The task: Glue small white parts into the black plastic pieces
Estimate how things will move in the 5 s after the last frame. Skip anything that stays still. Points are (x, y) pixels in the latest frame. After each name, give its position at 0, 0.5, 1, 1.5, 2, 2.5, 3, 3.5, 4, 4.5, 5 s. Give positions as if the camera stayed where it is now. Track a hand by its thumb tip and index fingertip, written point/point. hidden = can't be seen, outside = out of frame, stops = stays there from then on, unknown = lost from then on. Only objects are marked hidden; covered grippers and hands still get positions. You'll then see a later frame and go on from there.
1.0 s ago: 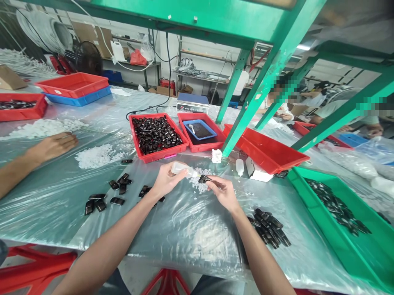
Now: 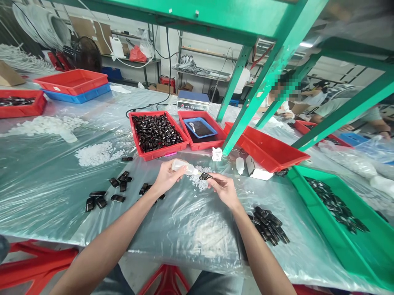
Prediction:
pair of black plastic pieces: (206, 176) (211, 172) (209, 172) (210, 172) (208, 172) (209, 173) (209, 173) (208, 172) (211, 172) (213, 170) (215, 168)
left hand: (188, 166)/(189, 167) (183, 160)/(187, 164) (184, 162)/(186, 163) (187, 164)/(187, 165) (187, 166)/(188, 166) (186, 164)/(189, 165) (186, 165)/(188, 165) (189, 168)/(188, 167) (188, 166)/(189, 167) (183, 159)/(185, 160) (185, 172)/(179, 163)
right hand: (207, 179)/(205, 175) (213, 176)/(210, 169) (212, 177)/(208, 171) (212, 174)/(207, 172) (212, 175)/(206, 172) (212, 176)/(207, 171) (212, 176)/(207, 171) (212, 175)/(208, 170) (214, 175)/(208, 171) (216, 173)/(213, 167) (217, 172)/(215, 165)

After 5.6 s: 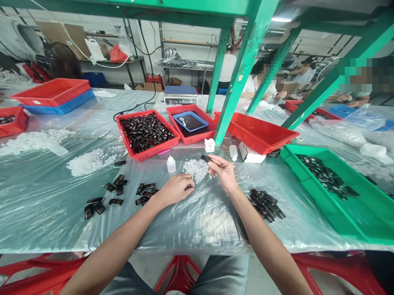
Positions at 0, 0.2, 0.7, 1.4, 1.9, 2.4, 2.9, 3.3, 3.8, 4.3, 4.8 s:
pair of black plastic pieces: (206, 159) (203, 161) (197, 168) (195, 170) (200, 164) (194, 169) (193, 169) (194, 166) (193, 168) (272, 203) hidden
left hand: (194, 188)/(193, 192) (196, 181)/(196, 183) (190, 167)/(189, 168) (191, 169)/(189, 170) (198, 199)/(196, 202) (187, 167)/(187, 169) (187, 167)/(187, 171) (190, 170)/(192, 163) (191, 171)/(188, 167) (188, 171)/(187, 170) (188, 172)/(190, 171)
right hand: (207, 162)/(206, 156) (205, 164)/(203, 158) (199, 172)/(197, 166) (198, 173)/(196, 167) (201, 167)/(200, 162) (195, 172)/(193, 167) (193, 172)/(193, 167) (196, 169)/(196, 164) (194, 171)/(192, 166) (268, 208)/(266, 199) (258, 237)/(255, 234)

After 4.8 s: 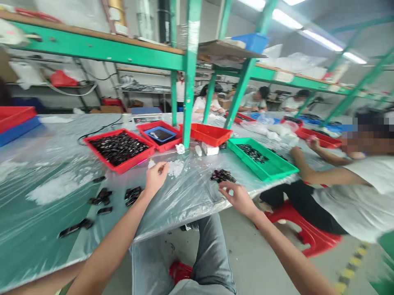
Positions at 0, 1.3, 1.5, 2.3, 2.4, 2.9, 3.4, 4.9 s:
pair of black plastic pieces: hidden (146, 187) (156, 185) (169, 162) (169, 161) (174, 157) (176, 164) (181, 160)
left hand: (169, 164)/(170, 164) (184, 282)/(187, 282) unknown
right hand: (220, 189)/(219, 190) (148, 191)/(150, 189) (153, 184)/(156, 186) (167, 164)/(169, 164) (167, 164)/(170, 164) (176, 159)/(170, 158) (177, 168)/(172, 165) (179, 162)/(176, 159)

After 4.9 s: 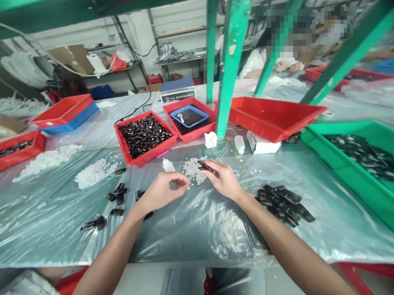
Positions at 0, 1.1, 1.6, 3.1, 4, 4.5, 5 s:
pair of black plastic pieces: (205, 166) (196, 168) (192, 174) (199, 166) (197, 169) (191, 178) (191, 178)
left hand: (190, 186)/(191, 187) (194, 173)/(195, 174) (190, 174)/(192, 168) (177, 166)/(171, 156) (169, 159)/(174, 161) (167, 159)/(171, 160) (166, 160)/(170, 166)
right hand: (200, 171)/(197, 163) (196, 173)/(193, 167) (193, 178)/(192, 171) (200, 166)/(198, 166) (197, 169)/(197, 173) (192, 178)/(192, 179) (192, 178)/(192, 179)

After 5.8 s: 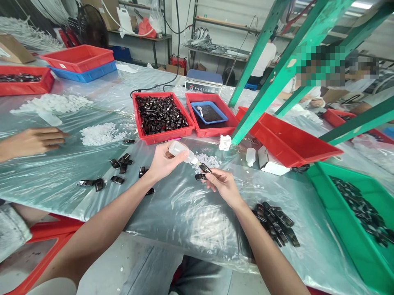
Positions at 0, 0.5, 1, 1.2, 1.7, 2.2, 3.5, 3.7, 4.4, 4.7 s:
pair of black plastic pieces: (203, 172) (203, 173) (206, 170) (213, 165) (214, 165) (212, 166) (213, 167) (214, 168) (220, 160) (220, 160)
left hand: (192, 152)/(189, 153) (194, 160)/(189, 155) (187, 148)/(187, 152) (185, 146)/(187, 151) (190, 150)/(189, 153) (190, 150)/(190, 154) (195, 162)/(192, 159) (194, 158)/(192, 156) (188, 157)/(183, 147) (187, 153)/(184, 140)
right hand: (205, 173)/(201, 173) (205, 173)/(201, 174) (208, 170)/(204, 170) (214, 166)/(209, 166) (216, 166)/(211, 164) (214, 168)/(211, 164) (214, 169)/(212, 165) (215, 168)/(212, 166) (220, 163)/(217, 159) (221, 162)/(217, 158)

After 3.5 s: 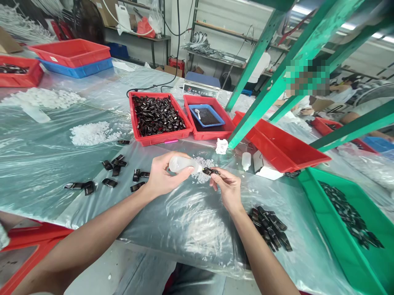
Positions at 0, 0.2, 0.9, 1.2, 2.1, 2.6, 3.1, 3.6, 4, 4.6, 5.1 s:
small translucent glue bottle: (184, 165) (182, 161) (180, 155) stops
pair of black plastic pieces: (210, 171) (211, 172) (217, 164) (217, 164) (202, 176) (199, 180) (203, 176) (211, 169) (211, 169) (207, 172) (208, 173)
left hand: (193, 167)/(190, 163) (192, 162)/(190, 160) (185, 160)/(180, 150) (184, 156)/(181, 142) (195, 165)/(194, 167) (199, 172)/(198, 174) (199, 176)/(196, 176) (186, 204)/(188, 208) (199, 178)/(198, 178) (202, 173)/(197, 171) (202, 173)/(199, 173)
right hand: (212, 173)/(209, 169) (212, 173)/(209, 170) (217, 167)/(214, 163) (218, 167)/(215, 162) (203, 179)/(199, 178) (201, 183)/(196, 183) (205, 179)/(202, 179) (212, 171)/(209, 168) (213, 171)/(209, 169) (209, 174)/(206, 172) (210, 175)/(206, 173)

